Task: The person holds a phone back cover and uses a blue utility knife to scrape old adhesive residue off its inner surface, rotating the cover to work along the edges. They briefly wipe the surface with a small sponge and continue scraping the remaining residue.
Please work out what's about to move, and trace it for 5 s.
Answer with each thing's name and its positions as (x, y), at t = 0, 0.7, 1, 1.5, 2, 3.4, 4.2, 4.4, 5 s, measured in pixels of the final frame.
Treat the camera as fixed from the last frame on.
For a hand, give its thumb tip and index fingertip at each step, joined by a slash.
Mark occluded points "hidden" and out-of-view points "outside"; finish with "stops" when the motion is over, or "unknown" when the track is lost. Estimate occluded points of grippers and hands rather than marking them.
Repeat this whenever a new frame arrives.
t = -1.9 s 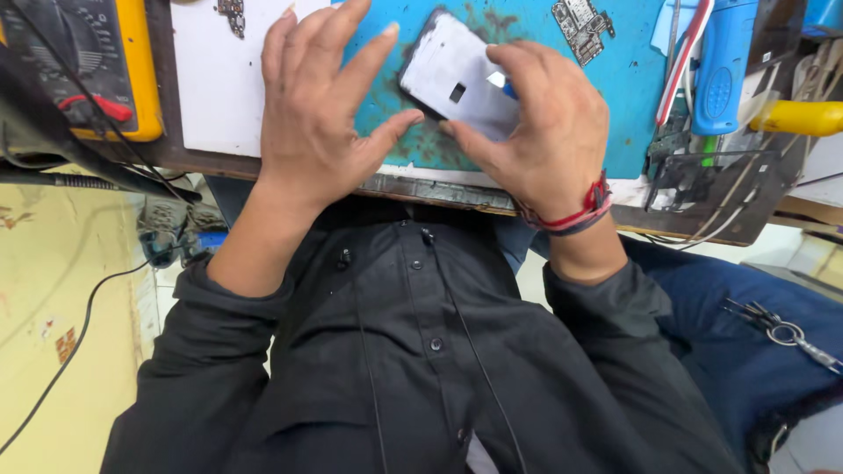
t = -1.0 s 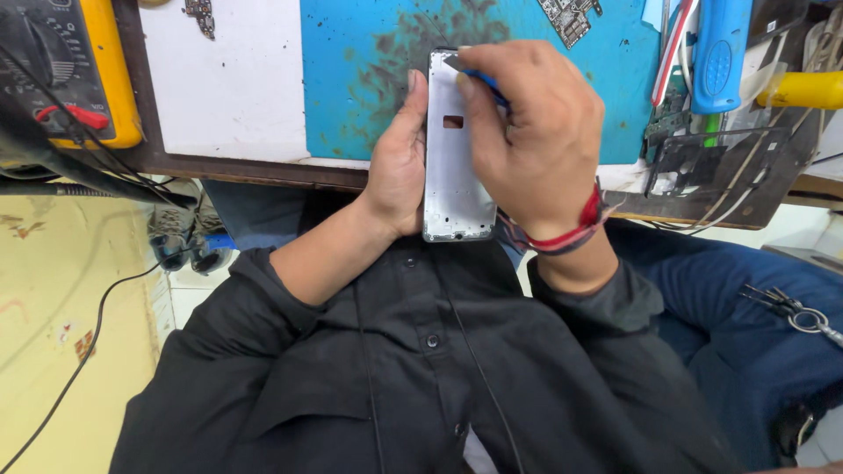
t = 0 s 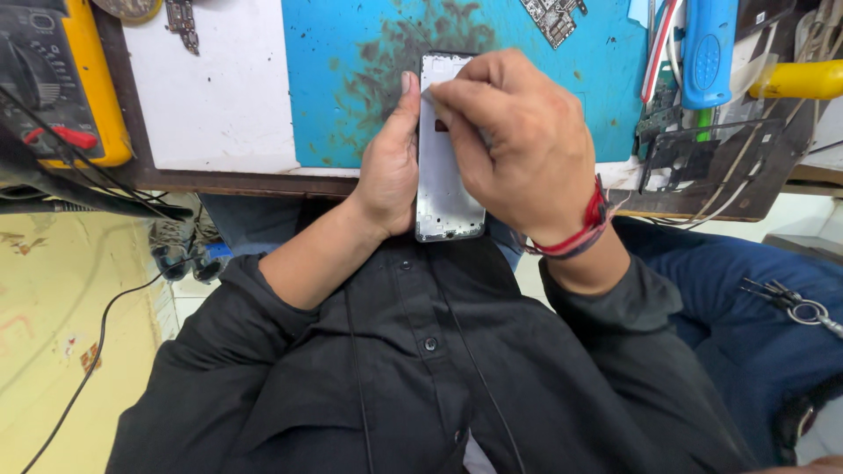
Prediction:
silver phone back cover with black rim: (448, 147) (399, 47) (374, 35) (390, 83) (399, 124) (358, 117) (298, 55) (286, 47) outside
blue utility knife: hidden hidden (397, 150) (430, 20) hidden (450, 209) (413, 216) (433, 167) (471, 38)
left hand: (404, 80)/(467, 87) outside outside outside/(418, 8) (354, 46)/(423, 47) (275, 55)/(380, 46) (354, 131)/outside (338, 107)/outside (326, 67)/outside
right hand: (454, 106)/(442, 90) (384, 133)/(360, 103) (369, 173)/(339, 149) (398, 41)/(344, 4) (401, 34)/(375, 0) (362, 227)/(332, 212) (426, 210)/(426, 196) (449, 174)/(441, 148) (429, 35)/(435, 5)

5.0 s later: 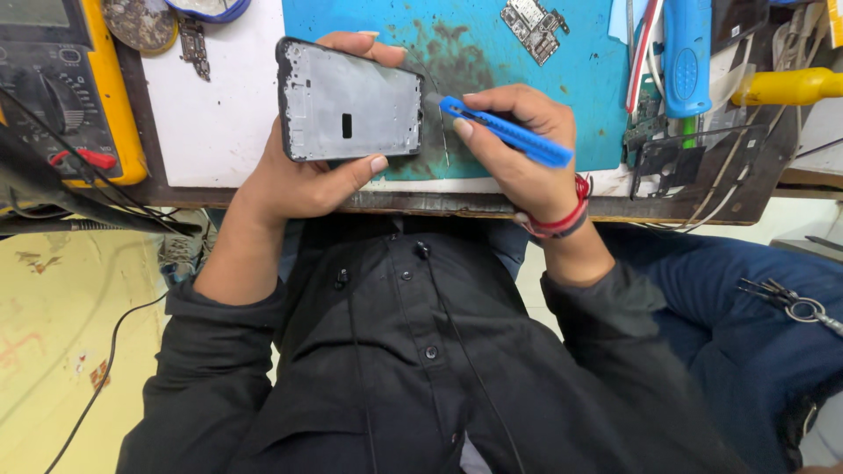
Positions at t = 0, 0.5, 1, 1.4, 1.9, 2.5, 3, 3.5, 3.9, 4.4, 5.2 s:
silver phone back cover with black rim: (354, 105) (354, 102) (350, 111) (351, 122) (354, 113) (357, 105) (354, 103) (357, 108) (358, 115) (361, 126) (365, 148)
blue utility knife: (503, 129) (501, 124) (499, 142) (492, 155) (497, 143) (498, 139) (492, 126) (493, 127) (495, 135) (496, 145) (488, 151)
left hand: (380, 164)/(361, 57) (383, 158)/(363, 51) (378, 162)/(359, 63) (379, 167)/(359, 74) (384, 156)/(359, 63) (385, 147)/(361, 53) (384, 141)/(362, 45) (388, 142)/(366, 49) (393, 148)/(365, 63) (398, 160)/(370, 72) (398, 174)/(374, 103)
right hand: (465, 126)/(471, 102) (457, 113)/(461, 95) (456, 134)/(462, 123) (448, 144)/(456, 135) (455, 127)/(464, 118) (455, 123)/(462, 116) (451, 110)/(458, 99) (454, 113)/(459, 102) (456, 122)/(459, 116) (456, 132)/(459, 127) (448, 136)/(454, 119)

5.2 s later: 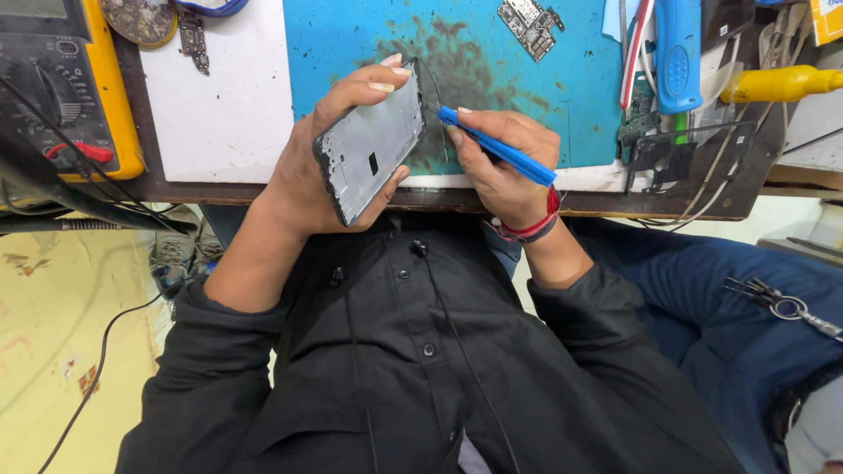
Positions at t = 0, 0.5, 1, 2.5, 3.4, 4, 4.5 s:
silver phone back cover with black rim: (371, 141) (372, 147) (369, 137) (353, 146) (338, 152) (340, 142) (339, 133)
blue utility knife: (495, 146) (499, 153) (493, 161) (476, 174) (465, 131) (461, 118) (450, 109)
left hand: (404, 169)/(384, 93) (405, 173)/(383, 100) (405, 166)/(381, 83) (385, 175)/(360, 97) (383, 181)/(328, 108) (385, 170)/(335, 95) (384, 163)/(334, 78)
right hand: (454, 131)/(461, 113) (460, 138)/(464, 131) (455, 144)/(456, 136) (449, 167)/(442, 155) (426, 114)/(433, 99) (418, 99)/(424, 80) (406, 97)/(410, 74)

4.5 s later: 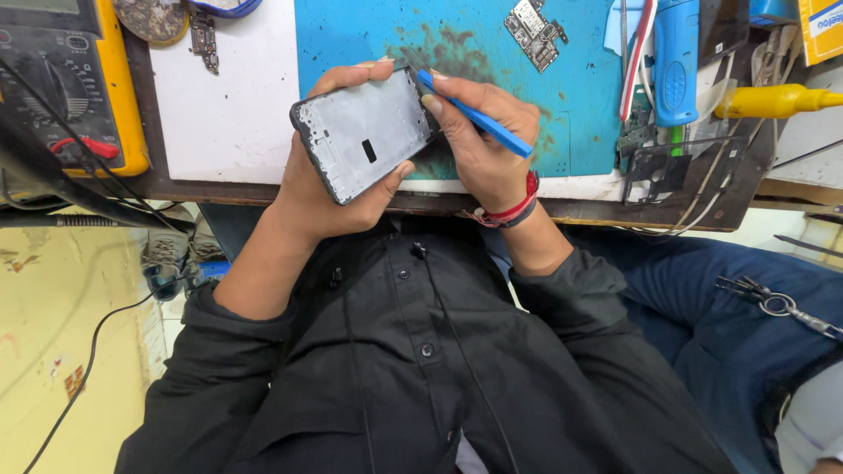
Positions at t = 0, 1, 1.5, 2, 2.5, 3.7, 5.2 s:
silver phone back cover with black rim: (366, 133) (378, 125) (379, 133) (379, 135) (377, 145) (398, 130) (408, 147)
blue utility knife: (473, 113) (493, 119) (481, 114) (446, 153) (448, 137) (426, 191) (496, 143)
left hand: (407, 164)/(367, 79) (421, 157)/(377, 72) (422, 167)/(377, 79) (417, 167)/(409, 99) (417, 172)/(414, 110) (431, 164)/(414, 89) (449, 179)/(383, 93)
right hand: (431, 101)/(436, 77) (455, 89)/(463, 84) (441, 91)/(451, 72) (402, 127)/(411, 105) (402, 132)/(409, 108) (383, 167)/(392, 143) (486, 131)/(475, 107)

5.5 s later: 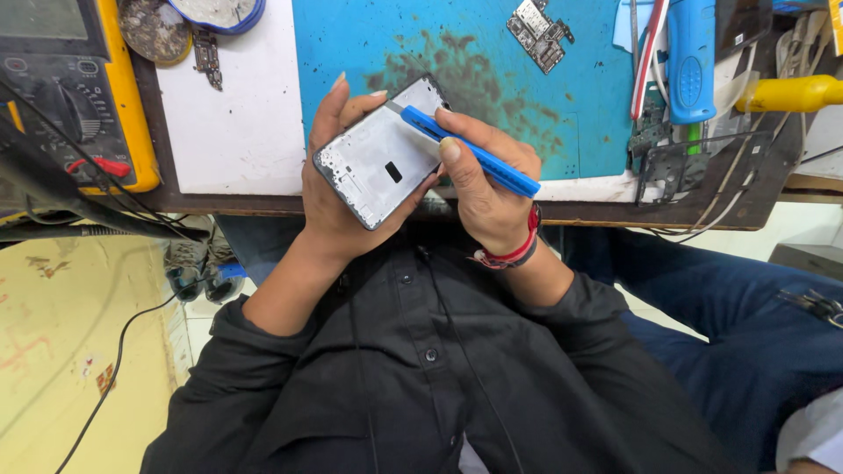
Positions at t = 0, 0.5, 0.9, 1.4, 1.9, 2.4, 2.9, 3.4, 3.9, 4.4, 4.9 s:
silver phone back cover with black rim: (386, 151) (385, 151) (381, 153) (379, 154) (379, 154) (374, 155) (373, 154) (357, 157) (349, 162) (352, 160) (363, 160)
blue utility knife: (466, 150) (455, 161) (440, 171) (429, 178) (431, 181) (457, 152) (492, 110) (489, 101) (467, 136) (427, 139) (438, 152)
left hand: (434, 180)/(340, 85) (433, 178)/(329, 78) (430, 181)/(340, 87) (422, 183)/(377, 111) (422, 181)/(386, 121) (421, 181)/(314, 95) (418, 180)/(351, 118) (401, 175)/(330, 116) (391, 180)/(327, 126) (394, 176)/(330, 127) (408, 176)/(349, 123)
right hand: (448, 145)/(443, 115) (427, 163)/(427, 131) (407, 183)/(415, 152) (395, 188)/(402, 167) (396, 189)/(403, 170) (426, 162)/(430, 140) (460, 109)/(464, 89) (458, 89)/(460, 83) (445, 123)/(451, 114) (404, 126)/(408, 111) (421, 136)/(424, 125)

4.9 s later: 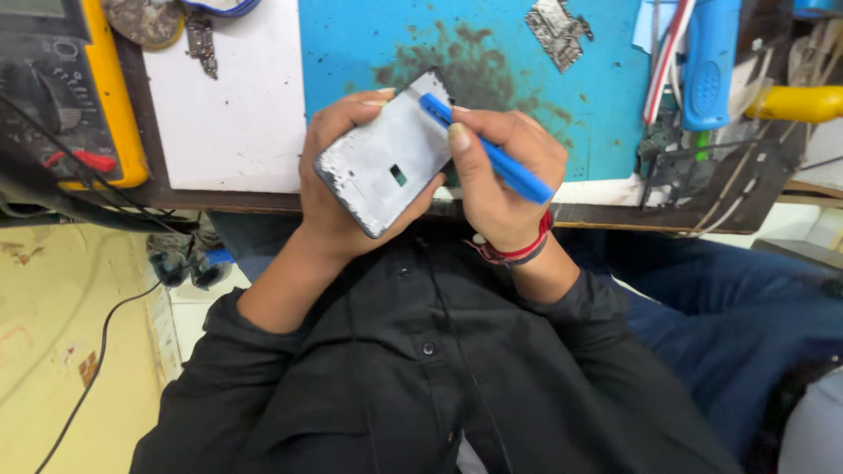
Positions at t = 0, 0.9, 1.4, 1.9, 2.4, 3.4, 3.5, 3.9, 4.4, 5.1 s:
silver phone back cover with black rim: (389, 153) (361, 93) (375, 128) (517, 143) (466, 109) (461, 198) (453, 190) (408, 142) (326, 111) (341, 170)
blue utility knife: (483, 146) (562, 134) (540, 95) (573, 63) (550, 90) stops
left hand: (440, 174)/(374, 104) (351, 146)/(395, 35) (211, 115)/(436, 47) (451, 27)/(620, 53) (373, 155)/(437, 73) (404, 138)/(502, 166) (399, 128)/(489, 168) (333, 91)/(433, 105) (221, 107)/(342, 80) (292, 270)/(350, 92)
right hand: (465, 125)/(468, 111) (446, 258)/(496, 131) (497, 210)/(522, 126) (567, 81)/(600, 38) (398, 331)/(424, 111) (456, 100)/(483, 84) (435, 108)/(479, 63) (387, 200)/(482, 85) (362, 277)/(368, 219) (404, 231)/(407, 220)

